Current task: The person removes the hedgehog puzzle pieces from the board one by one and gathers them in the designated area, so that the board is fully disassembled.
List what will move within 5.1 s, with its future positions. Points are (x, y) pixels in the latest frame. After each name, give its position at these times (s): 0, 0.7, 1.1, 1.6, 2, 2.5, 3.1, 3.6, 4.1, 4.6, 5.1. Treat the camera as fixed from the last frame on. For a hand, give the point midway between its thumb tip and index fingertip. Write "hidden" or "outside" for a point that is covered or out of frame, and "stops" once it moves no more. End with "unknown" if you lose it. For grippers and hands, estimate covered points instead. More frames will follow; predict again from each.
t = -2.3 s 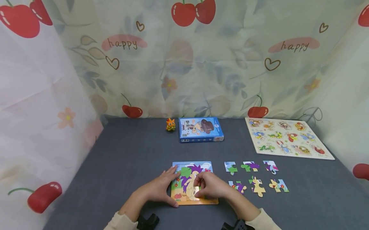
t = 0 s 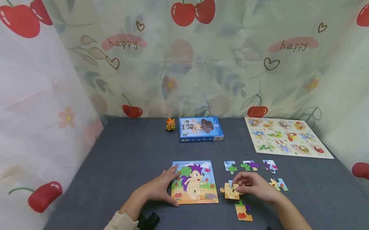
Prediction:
yellow hedgehog-body puzzle piece: (231, 191) (250, 192) (258, 197) (263, 205) (265, 209) stops
right hand: (232, 183) (250, 183) (257, 188) (264, 196) (266, 200) (264, 201) (265, 205) (266, 202) (248, 177) (221, 175) (206, 180)

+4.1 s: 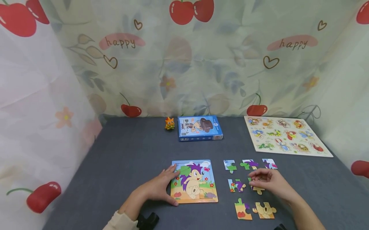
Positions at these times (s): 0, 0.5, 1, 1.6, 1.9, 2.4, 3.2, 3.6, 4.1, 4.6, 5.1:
green and orange corner puzzle piece: (208, 192) (208, 192) (208, 192) (207, 191) (206, 191) (208, 190) (227, 188) (237, 189) (253, 194) (271, 198) (286, 203)
right hand: (248, 176) (221, 175) (205, 179) (204, 185) (205, 184) (206, 180) (224, 176) (236, 178) (251, 182) (268, 186) (281, 190)

